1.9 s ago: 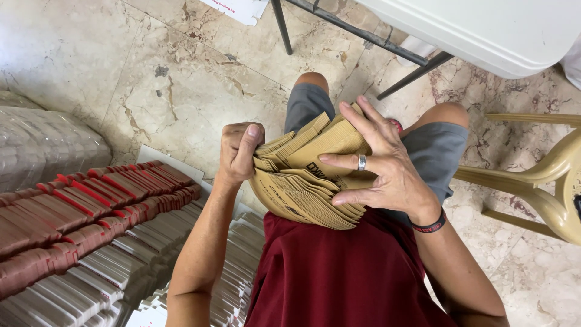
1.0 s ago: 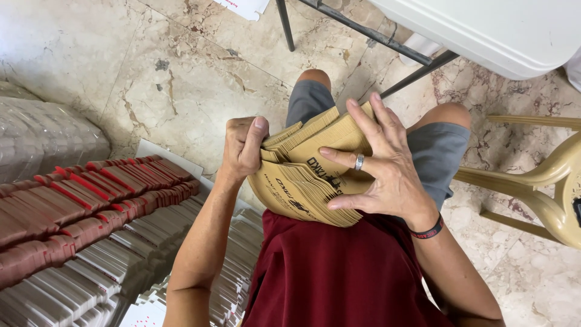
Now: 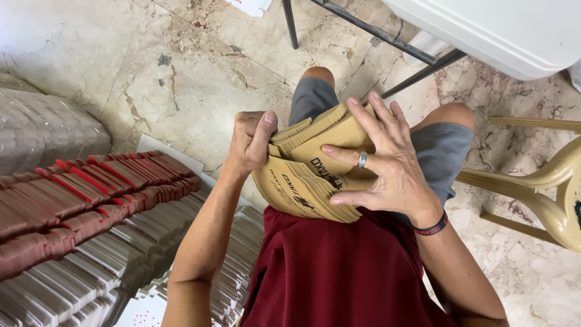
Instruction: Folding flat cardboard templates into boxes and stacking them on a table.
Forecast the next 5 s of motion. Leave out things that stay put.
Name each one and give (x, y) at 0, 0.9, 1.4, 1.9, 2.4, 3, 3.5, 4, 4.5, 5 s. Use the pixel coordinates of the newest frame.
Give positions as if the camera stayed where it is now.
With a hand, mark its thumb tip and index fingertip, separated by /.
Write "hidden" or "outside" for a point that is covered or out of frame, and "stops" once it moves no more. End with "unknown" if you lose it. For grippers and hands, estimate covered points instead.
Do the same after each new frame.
left hand: (271, 113)/(260, 143) (276, 114)/(262, 143) (276, 115)/(262, 143) (276, 115)/(263, 143) (278, 117)/(265, 145) (279, 124)/(267, 149) (280, 125)/(268, 150) (279, 124)/(267, 151) (304, 104)/(286, 125) (327, 116)/(303, 125)
right hand: (328, 200)/(323, 151) (333, 183)/(317, 156) (325, 197)/(318, 156) (327, 194)/(318, 157) (330, 187)/(312, 167) (326, 204)/(317, 171) (329, 198)/(319, 173) (323, 195)/(318, 169) (370, 169)/(387, 145) (374, 164)/(413, 108)

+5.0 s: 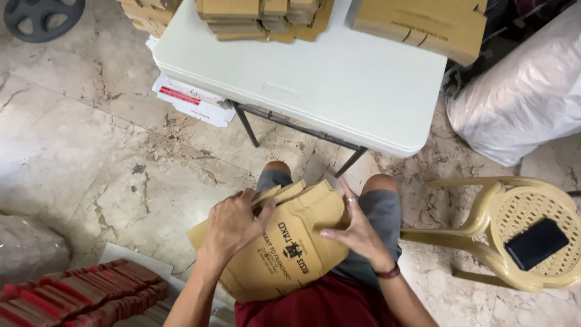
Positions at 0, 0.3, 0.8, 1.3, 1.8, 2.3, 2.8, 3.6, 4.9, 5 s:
bundle of flat brown cardboard box templates: (275, 243) (269, 239) (287, 232) (355, 183) (376, 111) (378, 106) stops
bundle of flat brown cardboard box templates: (254, 7) (254, 7) (254, 7) (254, 7) (254, 7) outside outside outside outside outside
left hand: (272, 200)/(257, 210) (201, 189)/(238, 200) (248, 212)/(235, 199) (322, 149)/(320, 125) (418, 71)/(408, 66) outside outside outside unknown
right hand: (322, 234)/(343, 185) (302, 234)/(326, 192) (314, 219)/(322, 195) (401, 212)/(418, 198) (384, 163)/(381, 160) (316, 208)/(313, 202) outside outside unknown

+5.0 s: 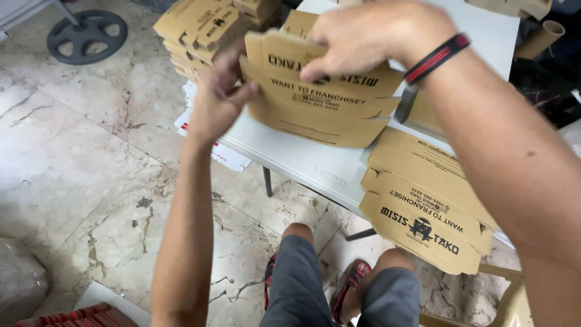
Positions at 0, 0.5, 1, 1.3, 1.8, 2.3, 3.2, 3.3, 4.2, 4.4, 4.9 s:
bundle of flat brown cardboard box templates: (320, 94) (315, 98) (271, 187) (288, 268) outside outside outside outside outside outside outside
left hand: (261, 84)/(259, 40) (260, 119)/(254, 83) (143, 230)/(213, 170) (273, 279)/(273, 294) (296, 318)/(297, 326) (282, 315)/(289, 294) (290, 284)/(294, 289) (284, 272)/(281, 282) (256, 281)/(252, 317) (251, 285)/(249, 319) (252, 284)/(250, 319)
right hand: (302, 76)/(321, 71) (301, 96)/(296, 62) (295, 180)/(340, 193) (307, 262)/(324, 279) (337, 274)/(336, 265) (319, 278)/(335, 281) (292, 321)/(308, 297) (292, 324)/(305, 300) outside outside outside/(352, 310)

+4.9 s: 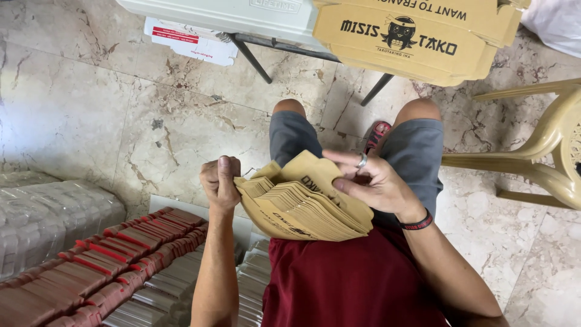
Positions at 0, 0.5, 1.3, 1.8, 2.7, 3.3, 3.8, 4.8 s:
bundle of flat brown cardboard box templates: (304, 202) (297, 201) (292, 202) (295, 202) (291, 199) stops
left hand: (225, 158)/(237, 189) (225, 158)/(234, 188) (229, 155)/(235, 188) (230, 154)/(236, 187) (231, 153)/(236, 186) (231, 153)/(236, 186) (233, 153)/(236, 186) (235, 150)/(238, 184)
right hand: (337, 188)/(322, 156) (324, 213)/(309, 186) (324, 214)/(300, 187) (320, 215)/(305, 187) (321, 220)/(306, 184) (317, 207)/(303, 178) (312, 226)/(300, 184) (311, 226)/(300, 184)

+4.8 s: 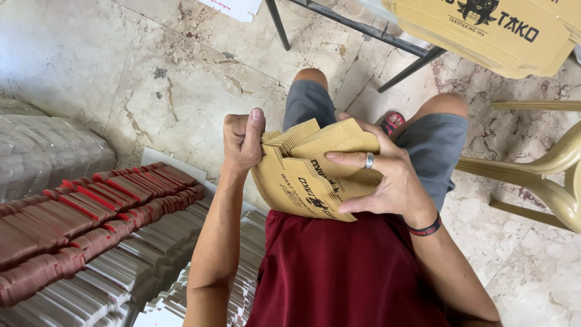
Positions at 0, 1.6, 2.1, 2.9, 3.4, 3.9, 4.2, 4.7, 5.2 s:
bundle of flat brown cardboard box templates: (483, 27) (483, 27) (483, 27) (483, 27) outside outside outside outside outside
bundle of flat brown cardboard box templates: (310, 171) outside outside outside (569, 37) outside outside outside outside
left hand: (258, 109)/(254, 147) outside unknown
right hand: (333, 203)/(330, 157) (519, 53)/(467, 62) outside outside outside outside outside outside outside

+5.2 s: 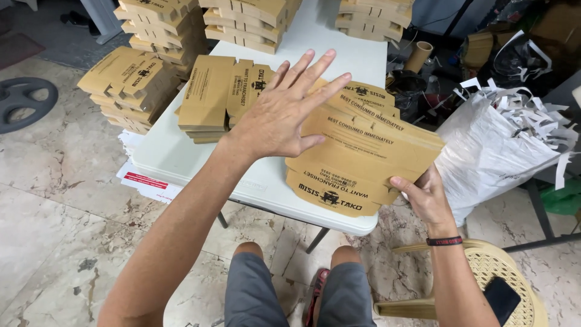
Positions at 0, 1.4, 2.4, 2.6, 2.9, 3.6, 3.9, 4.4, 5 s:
bundle of flat brown cardboard box templates: (359, 154) (346, 161) (343, 165) (345, 166) (341, 169) (347, 163) (351, 152) (370, 80) (360, 102)
bundle of flat brown cardboard box templates: (357, 159) (348, 166) (346, 168) (345, 169) (341, 171) (347, 167) (349, 159) (369, 82) (360, 106)
left hand: (325, 145)/(347, 77) (307, 165)/(277, 119) (307, 167)/(279, 124) (304, 172)/(277, 128) (306, 173)/(278, 131) (293, 170)/(276, 134) (297, 158)/(288, 125) (335, 66)/(333, 63) (333, 93)/(327, 94)
right hand: (394, 179)/(402, 154) (399, 184)/(406, 167) (398, 187)/(424, 160) (402, 177)/(460, 137) (406, 185)/(426, 143) (413, 179)/(421, 155) (414, 165)/(424, 144) (421, 72)/(432, 74) (406, 104)/(406, 117)

